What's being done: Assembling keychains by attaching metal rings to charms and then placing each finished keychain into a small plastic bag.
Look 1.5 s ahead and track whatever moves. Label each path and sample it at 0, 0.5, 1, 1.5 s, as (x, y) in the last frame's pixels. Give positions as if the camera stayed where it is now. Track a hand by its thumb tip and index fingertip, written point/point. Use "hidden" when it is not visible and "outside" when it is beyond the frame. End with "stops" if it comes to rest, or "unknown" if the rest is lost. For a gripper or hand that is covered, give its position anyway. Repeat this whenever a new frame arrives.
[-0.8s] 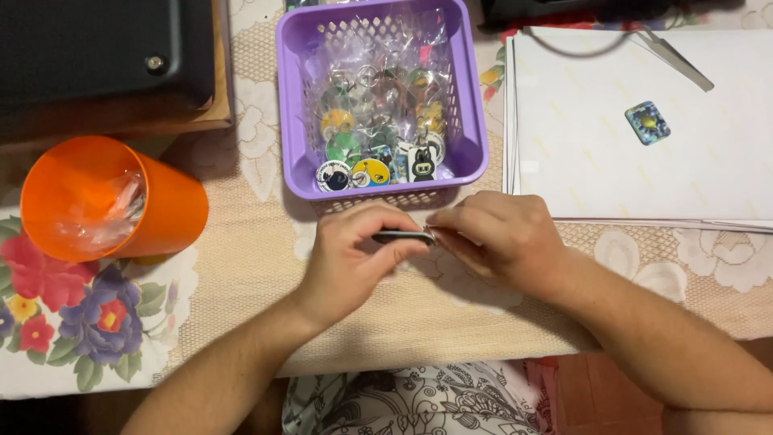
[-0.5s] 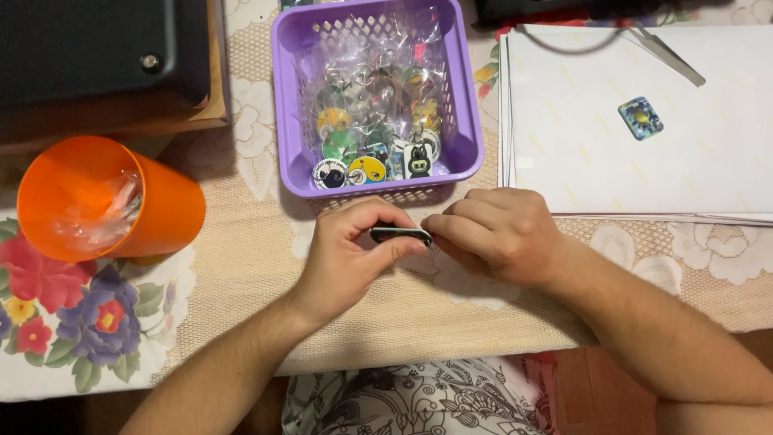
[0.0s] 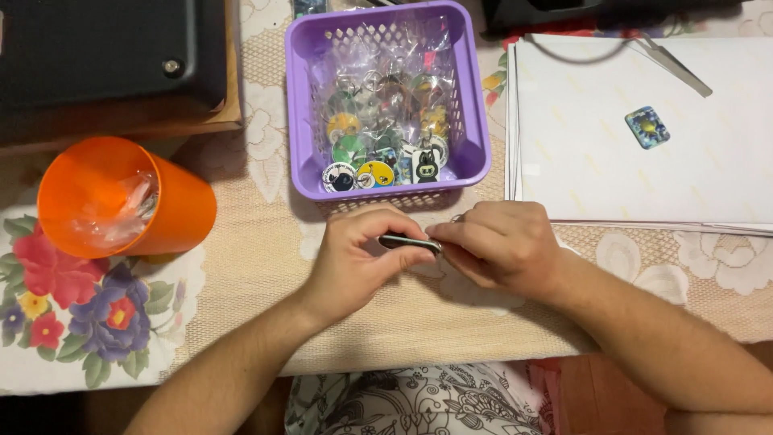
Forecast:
flat dark charm: (409, 243) (430, 253) (358, 175) (389, 176)
metal key ring: (459, 220) (448, 234) (462, 229) (470, 232)
left hand: (436, 256)/(428, 247) (431, 259)/(436, 257) (360, 173)/(379, 171) (434, 226)/(440, 213)
right hand: (440, 237)/(436, 232) (442, 230)/(440, 236) (478, 235)/(471, 224) (476, 243)/(485, 234)

